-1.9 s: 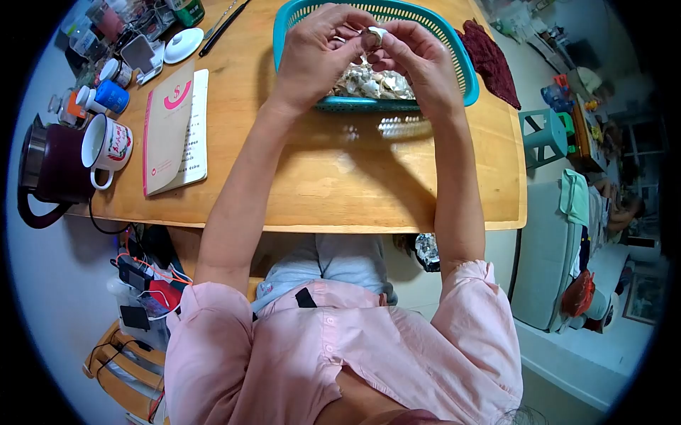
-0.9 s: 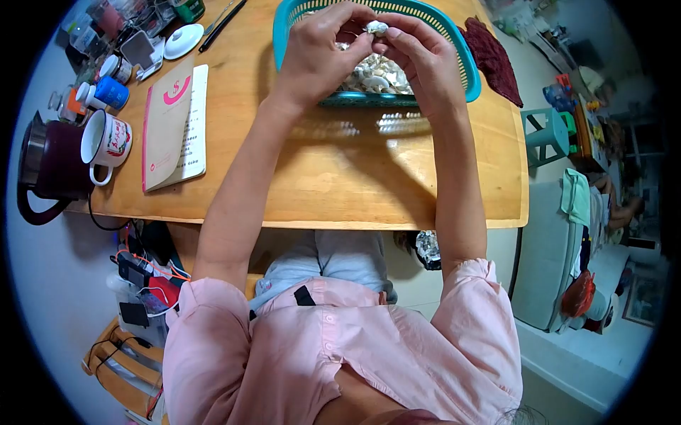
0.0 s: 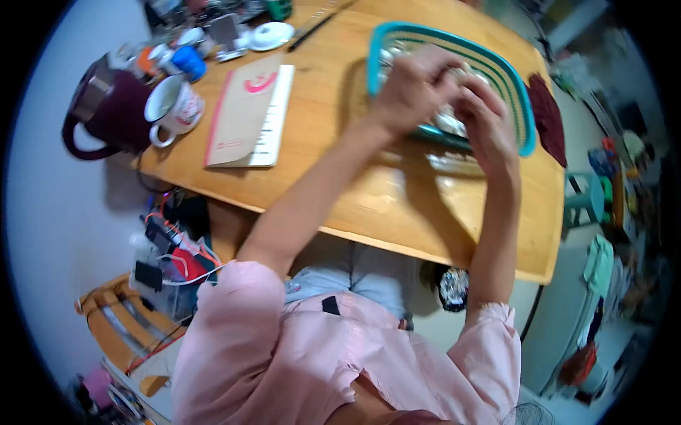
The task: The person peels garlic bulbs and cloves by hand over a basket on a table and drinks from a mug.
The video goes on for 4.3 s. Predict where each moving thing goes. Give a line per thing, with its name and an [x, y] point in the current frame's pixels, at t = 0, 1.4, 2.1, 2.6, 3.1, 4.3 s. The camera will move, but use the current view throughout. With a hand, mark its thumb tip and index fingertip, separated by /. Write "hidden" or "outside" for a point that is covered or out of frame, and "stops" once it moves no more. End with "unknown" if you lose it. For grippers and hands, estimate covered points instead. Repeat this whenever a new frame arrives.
small garlic piece: [456, 76] [448, 75] [458, 77] [462, 87] [466, 89] [460, 73]
left hand: [454, 81]/[462, 69] [443, 76]/[444, 71] [456, 85]/[454, 83] [458, 92]/[457, 84] [462, 89]/[464, 82] [458, 73]/[457, 70]
right hand: [464, 92]/[454, 80] [472, 85]/[472, 69] [467, 83]/[465, 68] [469, 87]/[465, 85] [468, 92]/[460, 83] [472, 92]/[470, 78]

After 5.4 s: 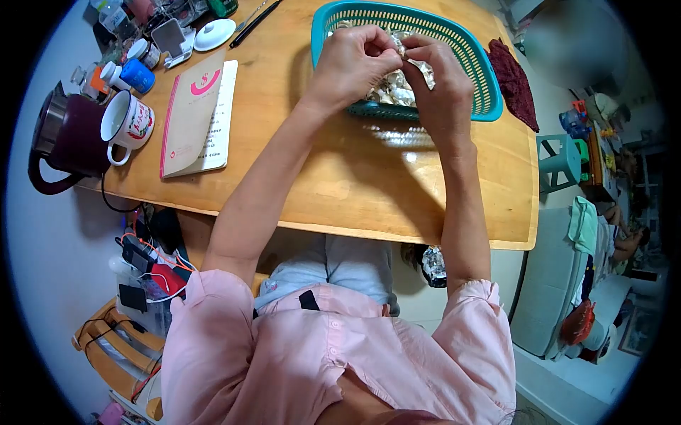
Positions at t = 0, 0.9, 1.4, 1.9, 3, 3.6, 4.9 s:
small garlic piece: [401, 53] [409, 44] [410, 47] [416, 46] [417, 45] [417, 42] [414, 49]
left hand: [398, 54]/[395, 55] [407, 47]/[406, 42] [402, 40]/[399, 43] [410, 54]/[405, 49] [403, 45]/[398, 33] [403, 42]/[407, 33] [410, 44]/[402, 51]
right hand: [403, 60]/[412, 53] [410, 54]/[410, 44] [423, 53]/[421, 40] [423, 52]/[420, 39] [427, 53]/[422, 41] [429, 49]/[425, 40] [419, 50]/[407, 56]

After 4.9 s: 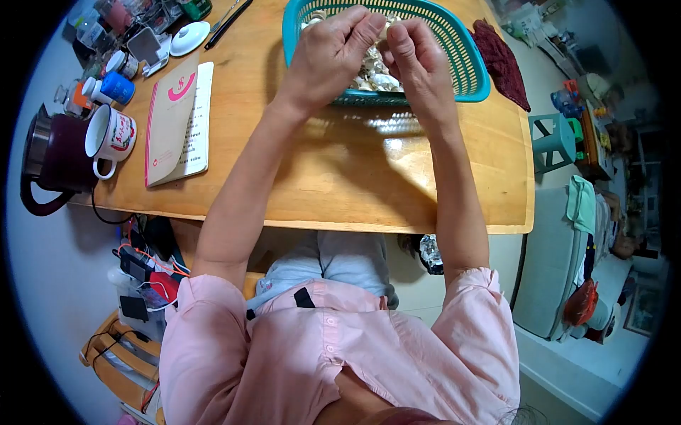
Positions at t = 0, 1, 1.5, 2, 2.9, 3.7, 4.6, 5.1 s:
teal plastic basket: [384, 52] [384, 52] [393, 97] [371, 92] [369, 80] stops
small garlic piece: [386, 31] [501, 244] hidden hidden hidden hidden hidden hidden
garlic bulb: hidden hidden hidden hidden [390, 98] [378, 27] [405, 50] [398, 52]
left hand: [381, 25]/[375, 34] [400, 84]/[401, 75] [388, 128]/[375, 117] [382, 77]/[374, 70] [381, 72]/[376, 63] [381, 42]/[378, 21] [389, 54]/[397, 40] [378, 49]/[382, 41]
right hand: [391, 31]/[380, 38] [500, 253]/[500, 240] [512, 254]/[521, 245] [433, 125]/[420, 97] [397, 109]/[392, 83] [390, 51]/[392, 18] [414, 46]/[406, 40] [394, 61]/[403, 41]

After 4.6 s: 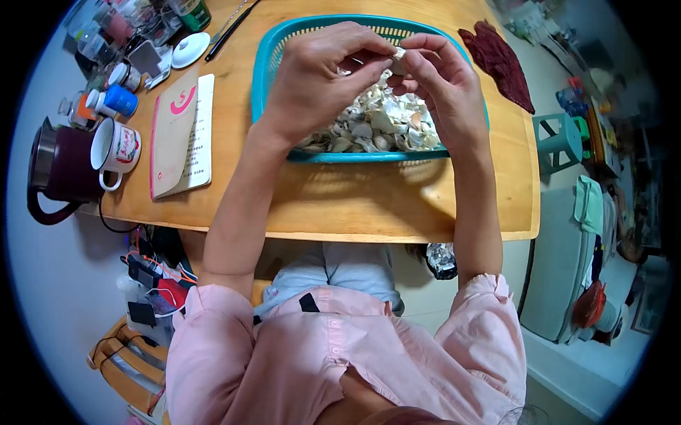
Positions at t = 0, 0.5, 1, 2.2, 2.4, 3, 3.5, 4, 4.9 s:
garlic bulb: [400, 61] [392, 63] [388, 73] [393, 66] [391, 70] [395, 67] [399, 56] [400, 66] [396, 66]
left hand: [383, 66]/[391, 51] [371, 62]/[374, 53] [375, 79]/[367, 69] [380, 64]/[384, 52] [379, 66]/[375, 60] [358, 47]/[355, 39] [388, 64]/[396, 40] [383, 75]/[397, 59] [387, 69]/[385, 59]
right hand: [409, 56]/[401, 50] [389, 73]/[398, 50] [381, 83]/[390, 60] [405, 60]/[390, 50] [392, 71]/[382, 55] [411, 61]/[382, 44] [413, 56]/[399, 39] [407, 61]/[396, 52] [409, 59]/[394, 49]

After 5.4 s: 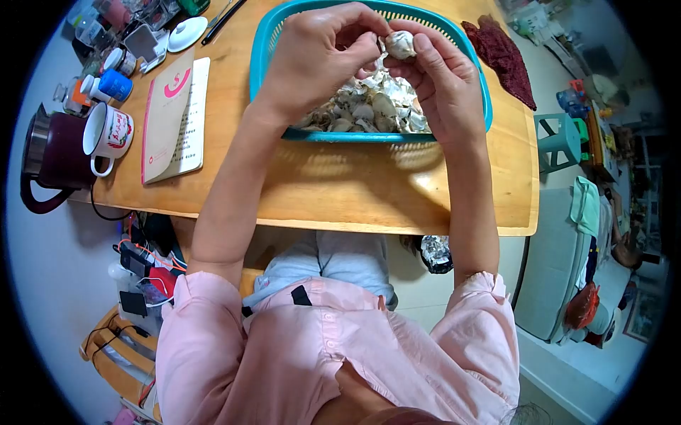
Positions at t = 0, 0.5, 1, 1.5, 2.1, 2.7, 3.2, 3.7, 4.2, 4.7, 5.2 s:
garlic bulb: [400, 45] [395, 47] [401, 46] [399, 41] [384, 50] [392, 49] [394, 50] [395, 51] [414, 57] [424, 69] [429, 68]
single garlic clove: hidden hidden hidden hidden hidden hidden hidden [384, 43] [371, 25] [382, 34] [391, 44]
left hand: [383, 41]/[386, 38] [381, 45]/[382, 32] [369, 29]/[366, 23] [392, 50]/[394, 29] [385, 53]/[384, 37] [392, 65]/[395, 37] [385, 70]/[407, 42] [393, 52]/[398, 27] [385, 34]/[383, 31] [393, 37]/[388, 54] [385, 42]/[377, 53]
right hand: [418, 39]/[395, 27] [412, 41]/[393, 30] [421, 39]/[397, 29] [423, 39]/[407, 31] [389, 55]/[390, 34] [391, 53]/[390, 47] [388, 60]/[392, 52] [412, 39]/[386, 37] [425, 34]/[397, 36] [388, 59]/[383, 34] [390, 58]/[396, 37]

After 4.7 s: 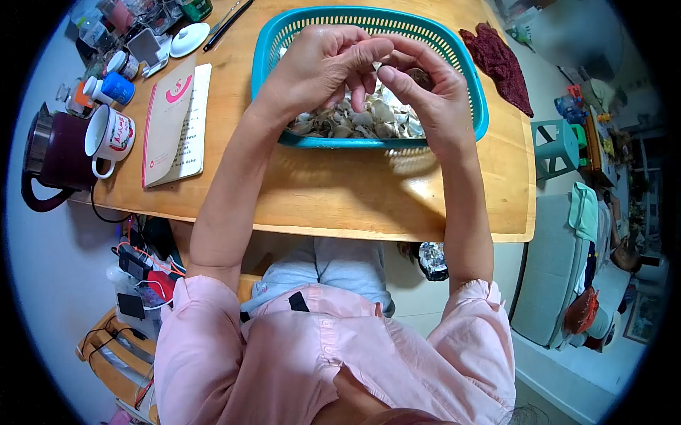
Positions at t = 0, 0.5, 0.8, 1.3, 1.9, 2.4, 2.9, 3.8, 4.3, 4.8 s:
single garlic clove: [378, 44] [388, 54] [390, 53] [396, 55] [395, 62] [394, 58] [395, 56] [397, 54] [399, 49] hidden
left hand: [389, 48]/[385, 64] [381, 52]/[374, 63] [381, 55]/[377, 59] [387, 65]/[380, 65] [388, 66]/[385, 66] [365, 40]/[358, 51] [383, 41]/[382, 44] [391, 63]/[390, 58] [376, 64]/[379, 57] [403, 85]/[404, 63]
right hand: [384, 69]/[380, 44] [386, 67]/[393, 47] [402, 56]/[391, 55] [411, 52]/[403, 55] [409, 52]/[387, 58] [419, 48]/[394, 49] [405, 56]/[391, 52] [411, 53]/[396, 62] [415, 50]/[390, 63] [438, 41]/[396, 37]

